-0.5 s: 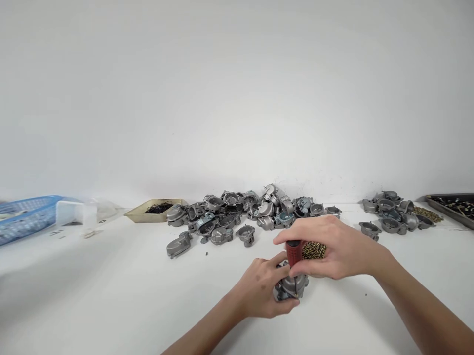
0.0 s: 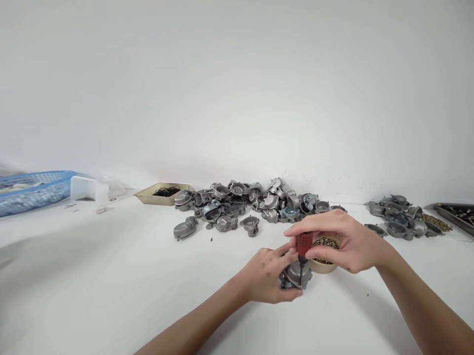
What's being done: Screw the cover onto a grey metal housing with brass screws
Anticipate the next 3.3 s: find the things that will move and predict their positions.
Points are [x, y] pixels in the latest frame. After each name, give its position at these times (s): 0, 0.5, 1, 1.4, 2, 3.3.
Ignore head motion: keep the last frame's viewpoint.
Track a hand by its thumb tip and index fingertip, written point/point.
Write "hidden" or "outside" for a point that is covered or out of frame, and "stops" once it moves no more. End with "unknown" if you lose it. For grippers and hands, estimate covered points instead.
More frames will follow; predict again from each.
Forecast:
red-handled screwdriver: [303, 256] [300, 254] [299, 251] [320, 231] [331, 239] [331, 239]
grey metal housing with cover: [295, 276] [295, 275] [296, 275] [296, 273] [292, 271] [329, 261]
left hand: [301, 291]/[302, 260] [301, 295]/[303, 264] [303, 295]/[306, 262] [299, 294]/[307, 261] [287, 288]/[305, 276] [286, 242]/[290, 253]
right hand: [308, 248]/[285, 240] [311, 240]/[286, 232] [302, 232]/[291, 221] [325, 216]/[324, 210] [336, 239]/[332, 242] [337, 273]/[336, 249]

